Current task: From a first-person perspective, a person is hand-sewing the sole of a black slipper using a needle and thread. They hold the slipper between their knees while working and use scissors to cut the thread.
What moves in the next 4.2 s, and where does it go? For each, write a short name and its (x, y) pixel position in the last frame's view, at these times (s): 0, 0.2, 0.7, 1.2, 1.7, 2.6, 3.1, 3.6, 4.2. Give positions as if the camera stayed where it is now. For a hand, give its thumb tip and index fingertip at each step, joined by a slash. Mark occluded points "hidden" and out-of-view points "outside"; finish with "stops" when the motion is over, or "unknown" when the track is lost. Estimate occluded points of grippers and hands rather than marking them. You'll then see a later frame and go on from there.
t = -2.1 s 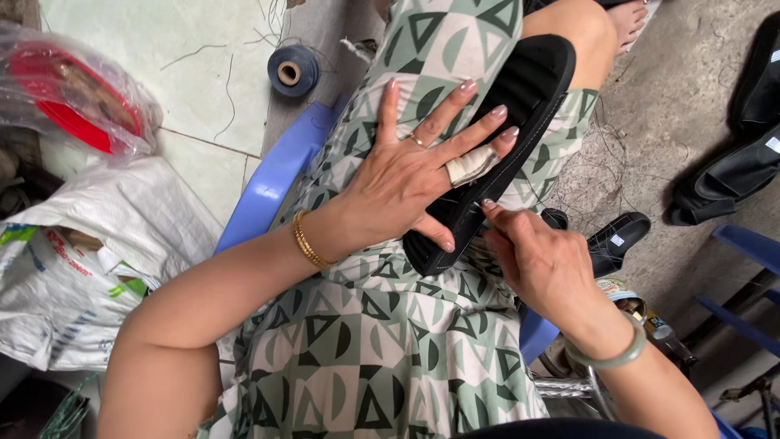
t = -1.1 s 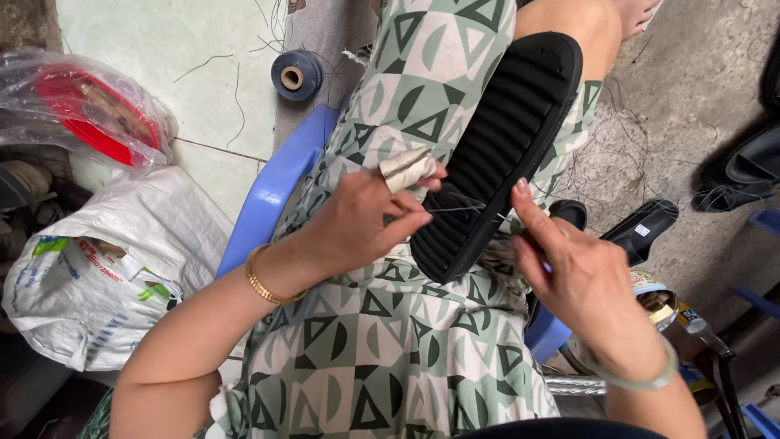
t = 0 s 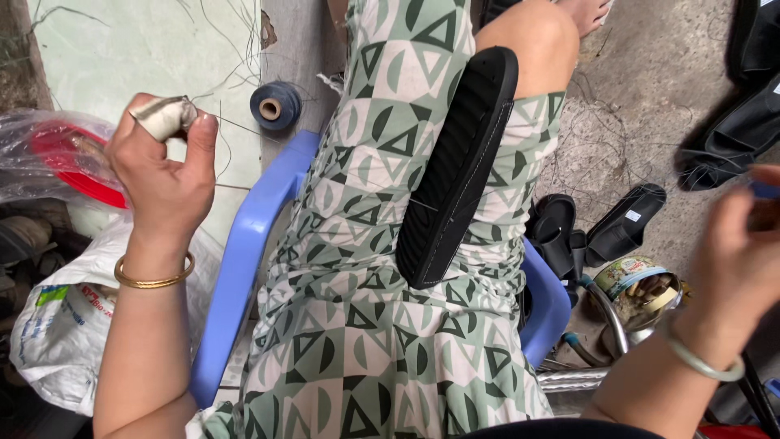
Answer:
wooden-handled sewing awl: (762, 213) (525, 232) (559, 256) (490, 222) (487, 222) (473, 217) (482, 219) (481, 213) hidden
thin sewing thread: (417, 202) (421, 200) (415, 192) (418, 199) (418, 199) (416, 206) (414, 210) (427, 205) (452, 218)
left hand: (208, 117)/(199, 131) (202, 74)/(222, 95) (234, 34)/(233, 62) (432, 269)/(460, 138) (433, 263)/(465, 136) (435, 256)/(461, 140) (397, 232)/(402, 202) (418, 222)/(431, 192) (438, 259)/(399, 253)
right hand: (743, 197)/(746, 180) (501, 228)/(504, 188) (587, 233)/(579, 253) (500, 250)/(474, 208) (502, 251)/(472, 207) (471, 234)/(475, 205) (476, 235)/(481, 179) (468, 224)/(480, 183) (535, 287)/(520, 297)

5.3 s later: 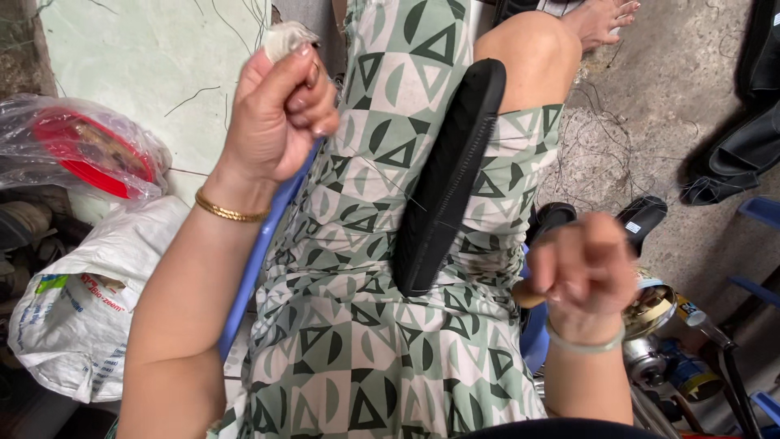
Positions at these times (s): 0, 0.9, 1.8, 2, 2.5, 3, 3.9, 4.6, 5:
black slipper with white stitching: (450, 176) (467, 177) (462, 175) (467, 201) (467, 201) (467, 201) (471, 188) (457, 188) (457, 188)
wooden-handled sewing awl: (536, 290) (504, 235) (473, 210) (517, 245) (500, 258) (490, 238) (486, 233) (500, 239) (508, 243)
thin sewing thread: (412, 202) (433, 203) (433, 203) (433, 203) (433, 203) (432, 210) (437, 224) (434, 219) (429, 205)
left hand: (308, 58)/(308, 90) (433, 274)/(469, 149) (441, 258)/(476, 147) (280, 420)/(268, 408) (217, 381)/(233, 386) (396, 289)/(377, 272) (422, 236)/(429, 205) (429, 242)/(427, 214) (393, 209)/(368, 221)
right hand: (577, 254)/(591, 281) (504, 260)/(480, 216) (476, 238)/(478, 206) (514, 262)/(537, 230) (501, 270)/(511, 261) (484, 252)/(490, 204) (489, 243)/(491, 206) (532, 327)/(533, 331) (490, 253)/(490, 247)

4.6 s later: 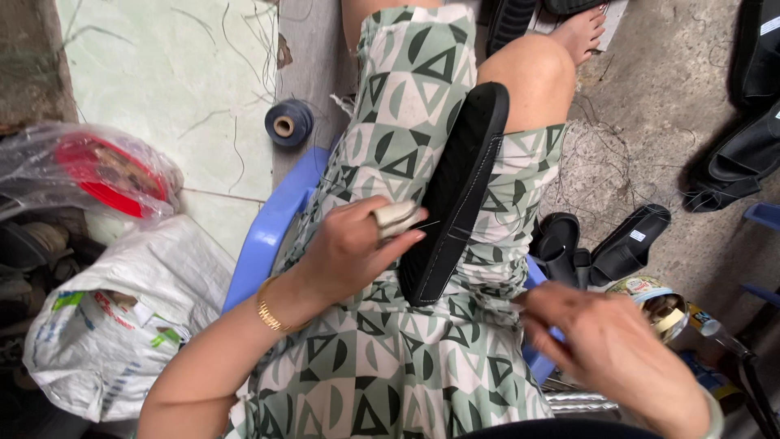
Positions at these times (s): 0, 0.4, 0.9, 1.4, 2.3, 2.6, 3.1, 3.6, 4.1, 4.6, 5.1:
wooden-handled sewing awl: (491, 241) (500, 244) (497, 257) (594, 295) (501, 234) (514, 235) (470, 217) (468, 220) (569, 265) (532, 238) (502, 248)
thin sewing thread: (429, 224) (424, 211) (421, 214) (407, 202) (423, 207) (423, 207) (425, 205) (429, 204) (476, 230) (419, 209) (425, 207)
left hand: (423, 244)/(420, 217) (388, 214)/(365, 226) (391, 210)/(393, 211) (257, 36)/(264, 72) (433, 272)/(464, 148) (434, 274)/(471, 150) (440, 267)/(481, 149) (418, 225)/(433, 197) (415, 233)/(412, 193) (381, 205)/(356, 214) (377, 199)/(360, 207)
right hand: (527, 326)/(529, 331) (483, 254)/(482, 249) (496, 250)/(488, 244) (715, 267)/(688, 309) (499, 260)/(476, 216) (504, 267)/(478, 216) (472, 242)/(478, 211) (476, 242)/(475, 191) (574, 302)/(574, 259) (495, 254)/(490, 232) (473, 251)/(482, 253)

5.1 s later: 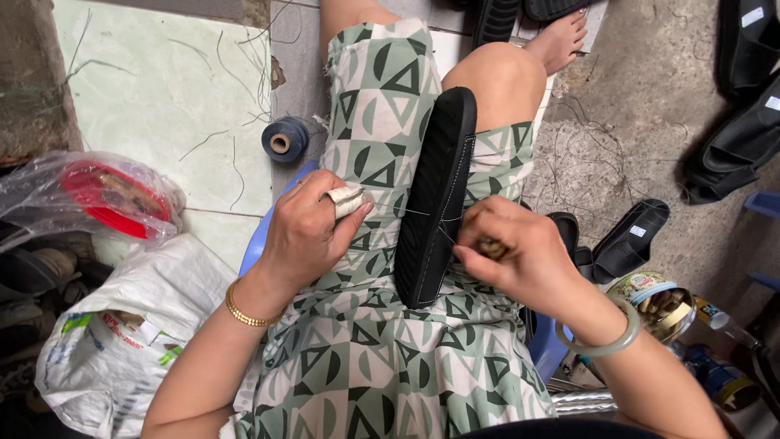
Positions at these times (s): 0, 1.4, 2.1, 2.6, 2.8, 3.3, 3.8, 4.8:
wooden-handled sewing awl: (491, 248) (499, 229) (474, 219) (472, 221) (478, 229) (489, 243) (500, 258) (495, 246)
thin sewing thread: (414, 212) (415, 207) (415, 207) (421, 207) (416, 211) (411, 208) (457, 236) (447, 233)
left hand: (368, 206)/(352, 215) (432, 263)/(454, 136) (431, 249)/(444, 144) (413, 220)/(417, 193) (407, 226)/(408, 194) (356, 215)/(349, 190) (484, 270)/(419, 241) (394, 15)/(382, 39)
right hand: (464, 252)/(472, 253) (493, 255)/(467, 213) (467, 240)/(479, 208) (471, 233)/(472, 189) (467, 237)/(472, 191) (539, 251)/(521, 259) (469, 262)/(474, 262) (467, 237)/(494, 258)

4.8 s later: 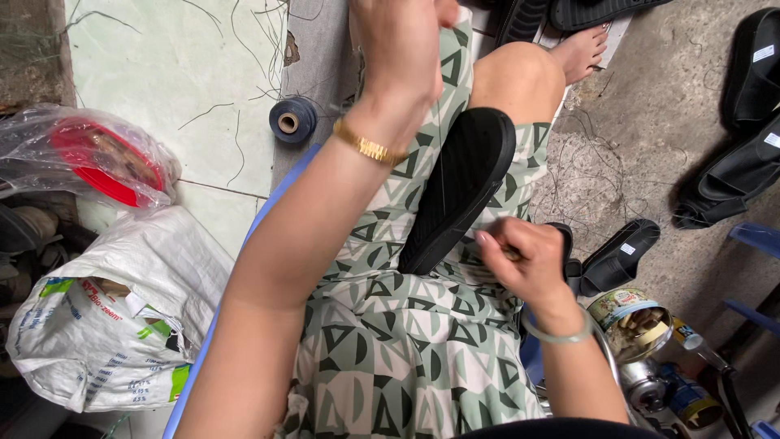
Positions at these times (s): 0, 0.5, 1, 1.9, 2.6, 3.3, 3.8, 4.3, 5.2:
black slipper with white stitching: (459, 189) (459, 189) (461, 198) (451, 204) (461, 202) stops
wooden-handled sewing awl: (509, 252) (508, 257) (506, 262) (478, 231) (480, 244) (589, 324) (563, 302) (572, 314) (512, 251)
thin sewing thread: (466, 234) (432, 217) (427, 221) hidden (430, 229) (424, 221) (456, 254) (435, 202) (432, 217)
left hand: (442, 5)/(427, 28) (307, 106)/(294, 70) (442, 261)/(487, 166) (445, 252)/(487, 162) (413, 249)/(401, 247) (308, 129)/(280, 78) (432, 238)/(443, 248) outside (450, 251)/(493, 134)
right hand: (482, 240)/(507, 264) (518, 274)/(510, 245) (497, 275)/(480, 241) (472, 237)/(490, 202) (476, 252)/(486, 215) (548, 315)/(568, 344) (572, 312)/(564, 316) (597, 287)/(591, 310) (502, 268)/(487, 234)

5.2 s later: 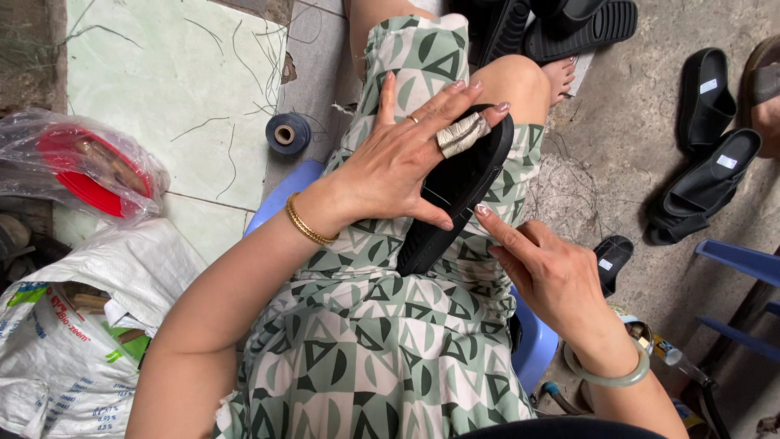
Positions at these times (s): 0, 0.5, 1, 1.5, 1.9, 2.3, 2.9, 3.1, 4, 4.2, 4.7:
wooden-handled sewing awl: (509, 234) (505, 230) (500, 225) (490, 225) (493, 233) (496, 240) (501, 251) (511, 257) (510, 242) (510, 239) (525, 235)
thin sewing thread: (436, 195) (436, 195) (445, 199) (449, 208) (449, 202) (438, 197) (444, 191) stops
left hand: (450, 239)/(492, 119) (454, 236)/(503, 122) (436, 196)/(405, 191) (441, 223)/(435, 217) (440, 209)/(415, 207) (378, 173)/(367, 180) (379, 163)/(373, 169) (379, 152)/(366, 163) (350, 78)/(336, 28) (444, 244)/(486, 129) (451, 242)/(496, 121)
right hand: (499, 252)/(487, 217) (488, 240)/(490, 187) (484, 243)/(503, 194) (487, 235)/(492, 197) (515, 313)/(528, 314) (510, 312)/(499, 263) (470, 241)/(474, 236) (481, 265)/(488, 266) (578, 250)/(584, 225) (510, 254)/(492, 215) (510, 248)/(486, 209)

